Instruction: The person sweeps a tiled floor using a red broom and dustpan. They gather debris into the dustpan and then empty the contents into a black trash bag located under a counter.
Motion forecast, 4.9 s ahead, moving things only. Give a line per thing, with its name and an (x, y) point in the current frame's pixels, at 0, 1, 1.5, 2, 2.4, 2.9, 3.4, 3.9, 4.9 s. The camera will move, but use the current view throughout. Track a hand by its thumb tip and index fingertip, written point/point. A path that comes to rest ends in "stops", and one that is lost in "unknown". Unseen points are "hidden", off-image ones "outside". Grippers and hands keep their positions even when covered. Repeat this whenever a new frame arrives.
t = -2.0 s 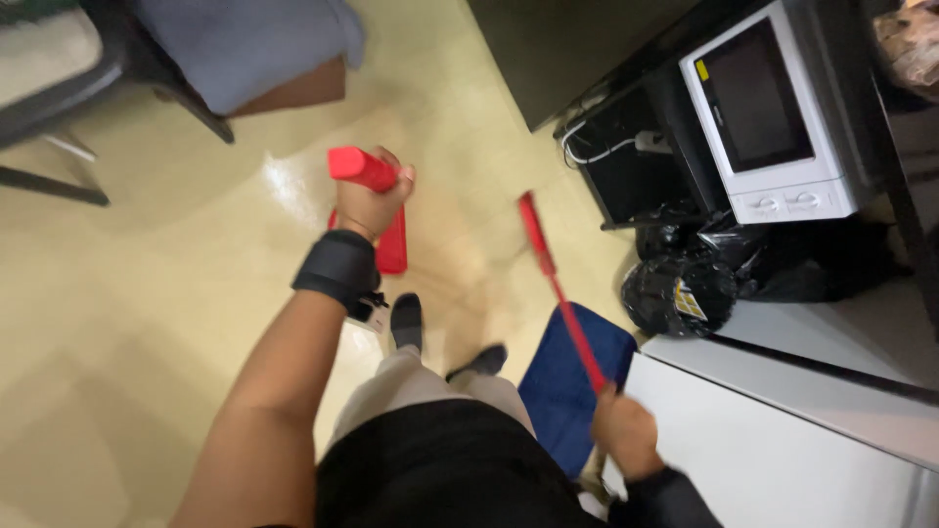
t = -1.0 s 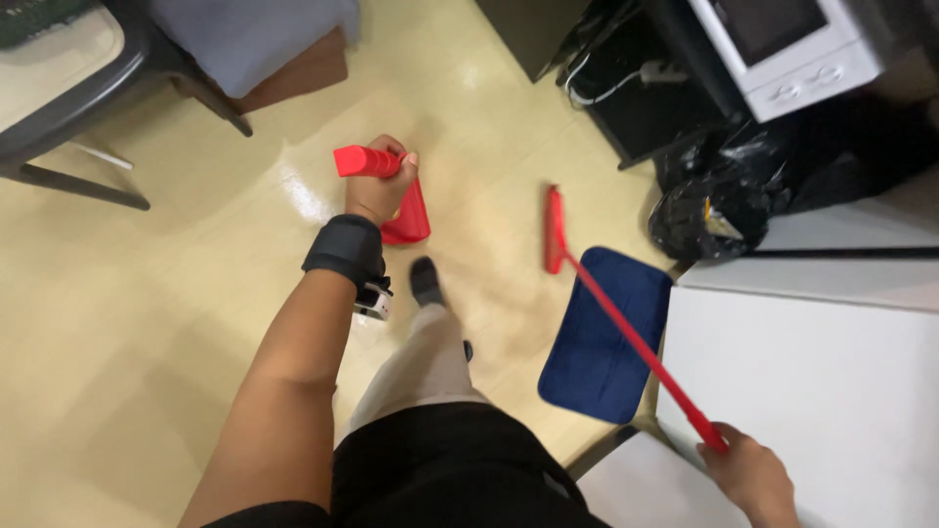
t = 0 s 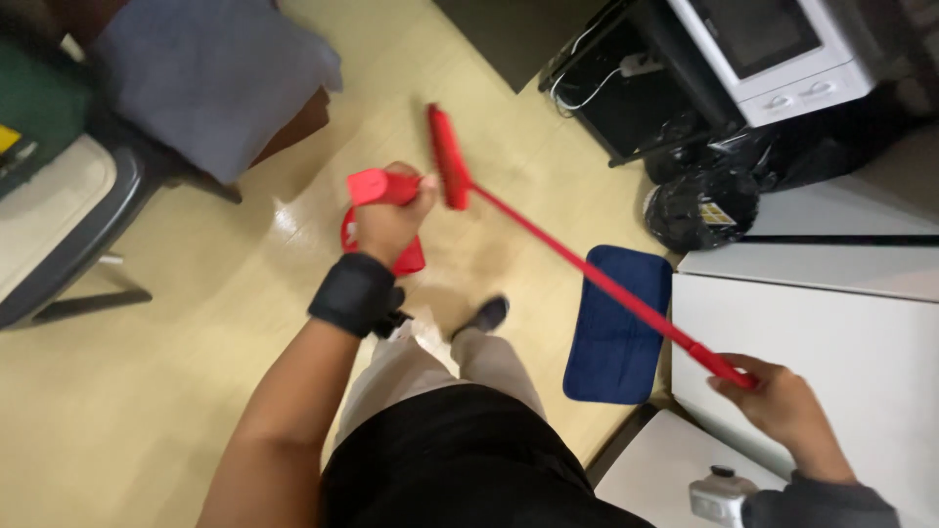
red broom: (565, 254) (520, 273) (650, 237) (487, 278) (580, 249) (612, 239) (512, 263) (613, 211) (519, 295)
red long-handled dustpan: (381, 220) (386, 202) (373, 200) (352, 206) stops
left hand: (434, 181)/(417, 189) (397, 154)/(384, 163) (371, 161)/(361, 168) (353, 157)/(339, 168) (359, 166)/(346, 176) (353, 169)/(344, 178) (343, 159)/(334, 167) stops
right hand: (710, 382)/(720, 363) (645, 357)/(648, 336) (720, 332)/(736, 323) (597, 360)/(603, 338) (719, 347)/(731, 335) (646, 308)/(658, 314) (607, 373)/(613, 339) (696, 328)/(702, 297) (654, 405)/(657, 373)

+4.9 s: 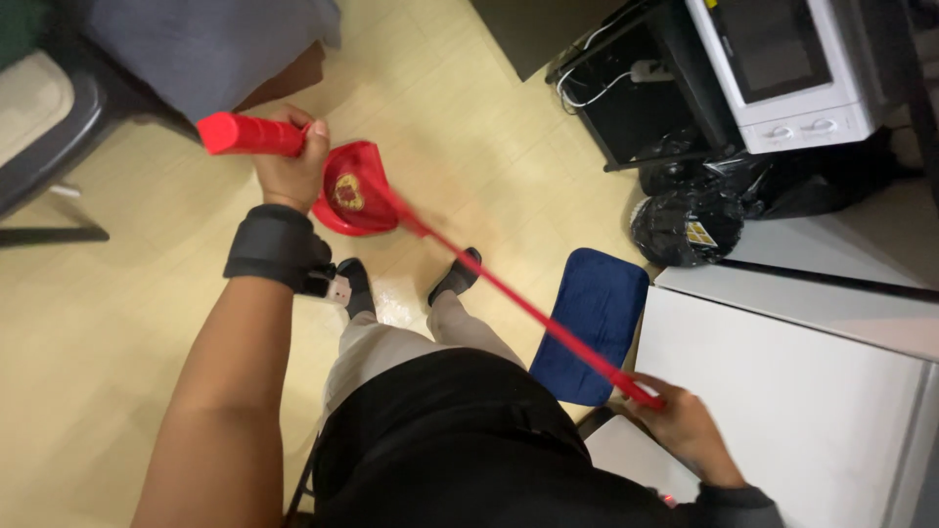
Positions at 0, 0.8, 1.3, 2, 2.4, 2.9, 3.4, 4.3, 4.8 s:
red broom: (500, 286) (479, 269) (520, 264) (584, 278) (507, 235) (519, 256) (614, 360) (710, 389) (746, 433)
red long-handled dustpan: (335, 179) (334, 178) (325, 181) (324, 180) (324, 186) (303, 190) (361, 203) (641, 344) (674, 369)
left hand: (323, 124)/(311, 131) (340, 132)/(325, 141) (334, 137)/(319, 146) (328, 134)/(315, 142) (330, 140)/(316, 149) (299, 136)/(288, 145) (397, 164)/(378, 170) (659, 316)/(647, 307) (711, 340)/(701, 331)
right hand: (624, 407)/(630, 375) (594, 372)/(596, 349) (612, 368)/(619, 349) (685, 385)/(700, 373) (604, 328)/(614, 311) (654, 362)/(663, 345) outside (673, 494)/(665, 486) outside

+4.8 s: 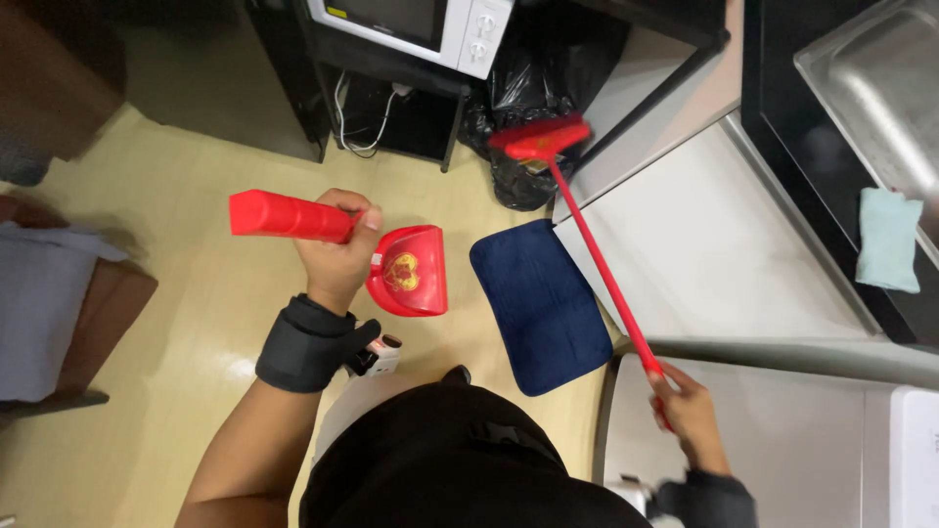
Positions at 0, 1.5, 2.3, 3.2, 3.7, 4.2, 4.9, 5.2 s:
red broom: (596, 258) (585, 346) (612, 275) (570, 295) (469, 319) (442, 303) (340, 304) (350, 307)
red long-handled dustpan: (379, 255) (406, 273) (399, 276) (392, 264) (241, 329) (58, 344) (69, 232) (102, 223)
left hand: (377, 214)/(365, 214) (422, 252)/(411, 250) (412, 250)/(400, 249) (405, 238)/(395, 238) (152, 275)/(150, 284) outside (78, 220)/(74, 224) (122, 200)/(111, 204)
right hand: (652, 374)/(651, 365) (641, 494)/(646, 480) (655, 410)/(663, 397) (643, 457)/(652, 440) (558, 399)/(560, 377) (518, 396)/(525, 369) (453, 375)/(438, 340) (474, 369)/(468, 340)

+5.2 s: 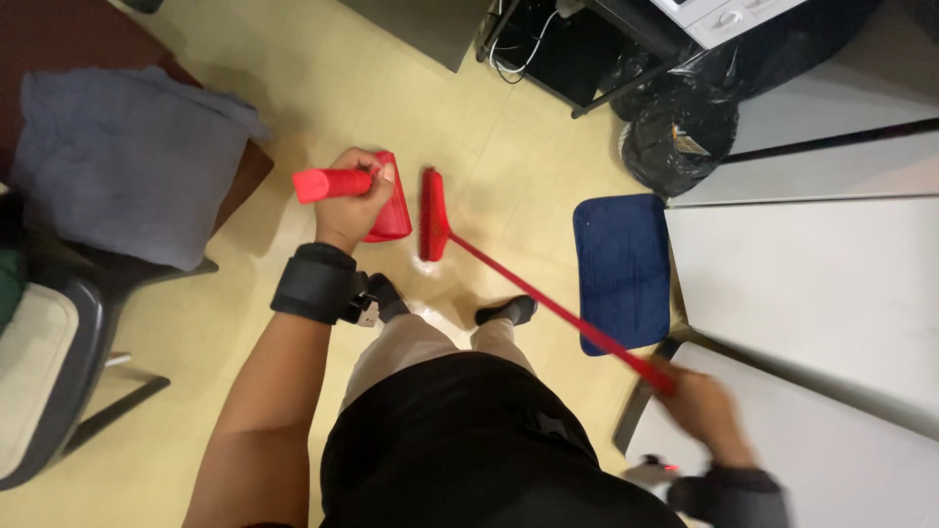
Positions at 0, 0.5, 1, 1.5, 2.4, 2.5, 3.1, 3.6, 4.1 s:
red broom: (528, 289) (631, 253) (500, 241) (585, 239) (496, 250) (502, 242) (593, 217) (541, 261) (652, 278)
red long-handled dustpan: (370, 192) (374, 189) (366, 179) (366, 195) (346, 139) (347, 138) (382, 127) (390, 131) (379, 129)
left hand: (391, 171)/(378, 172) (386, 149)/(372, 158) (378, 147)/(366, 154) (386, 137)/(374, 144) (426, 85)/(408, 92) (450, 101)/(431, 109) (479, 122)/(461, 117) stops
right hand: (655, 392)/(651, 358) (690, 308)/(697, 321) (593, 318)/(601, 302) (714, 311)/(726, 286) (605, 313)/(615, 296) (629, 313)/(638, 289) (641, 307)/(647, 310) (654, 363)/(665, 355) (753, 378)/(769, 362)

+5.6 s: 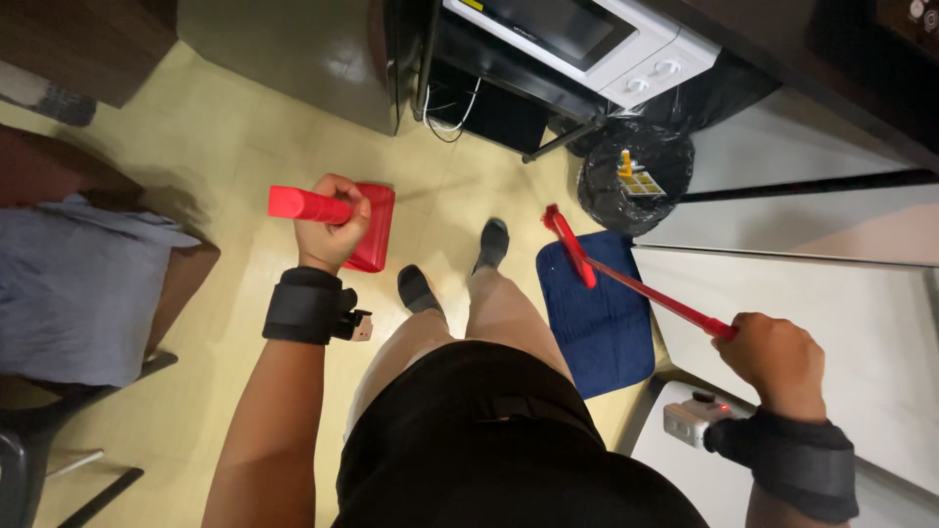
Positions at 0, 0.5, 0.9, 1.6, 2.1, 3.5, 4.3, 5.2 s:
red broom: (640, 289) (629, 284) (635, 284) (647, 294) (632, 287) (612, 323) (535, 321) (612, 312)
red long-handled dustpan: (352, 219) (355, 217) (360, 218) (332, 226) (335, 223) (368, 235) (376, 241) (364, 235)
left hand: (368, 205)/(357, 199) (379, 201)/(368, 196) (377, 201)/(367, 197) (317, 188)/(306, 181) (336, 185)/(328, 179) (421, 229)/(407, 222) (445, 260)/(428, 251) (433, 237)/(417, 225)
right hand: (716, 341)/(737, 336) (712, 352)/(728, 343) (712, 348)/(728, 343) (731, 345)/(747, 344) (719, 340)/(735, 336) (670, 445)/(686, 431) (596, 443)/(591, 408) (696, 434)/(702, 397)

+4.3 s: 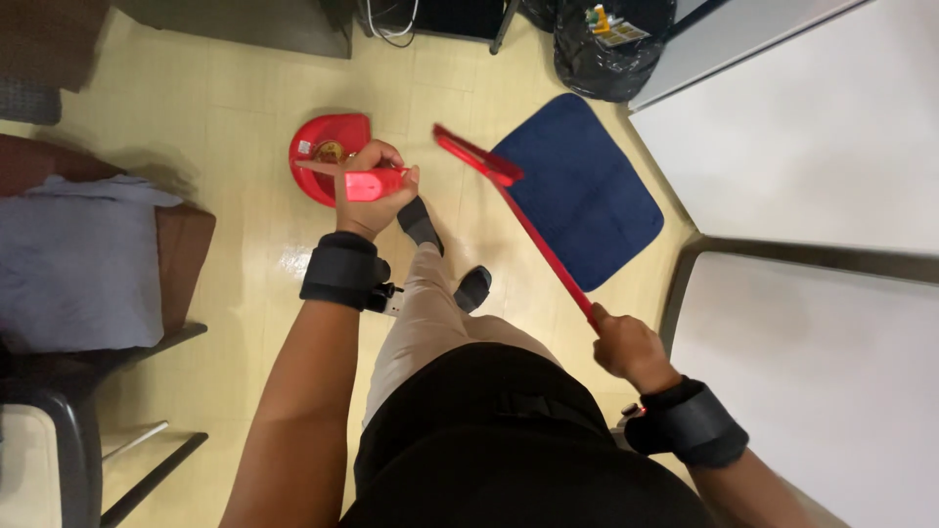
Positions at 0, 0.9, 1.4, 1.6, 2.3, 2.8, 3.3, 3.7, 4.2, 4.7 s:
red broom: (528, 229) (602, 198) (575, 159) (578, 139) (620, 119) (624, 97) (626, 91) (617, 107) (591, 159) (572, 207)
red long-handled dustpan: (337, 164) (323, 160) (315, 152) (320, 148) (317, 146) (317, 139) (314, 120) (333, 132) (311, 171) (344, 202)
dark blue floor mat: (577, 192) (592, 211) stops
left hand: (416, 173)/(395, 166) (397, 150)/(377, 139) (324, 138)/(309, 130) (326, 136)/(310, 127) (295, 117)/(283, 114) (264, 115)/(256, 108) (269, 86)/(261, 83) (339, 129)/(330, 125) (308, 158)/(296, 150) (349, 178)/(337, 184)
right hand: (607, 336)/(599, 305) (704, 302)/(707, 265) (674, 222)/(658, 204) (676, 187)/(672, 185) (715, 172)/(707, 169) (730, 133)/(722, 142) (735, 114)/(726, 110) (719, 147)/(712, 149) (675, 224)/(669, 221) (622, 293)/(628, 292)

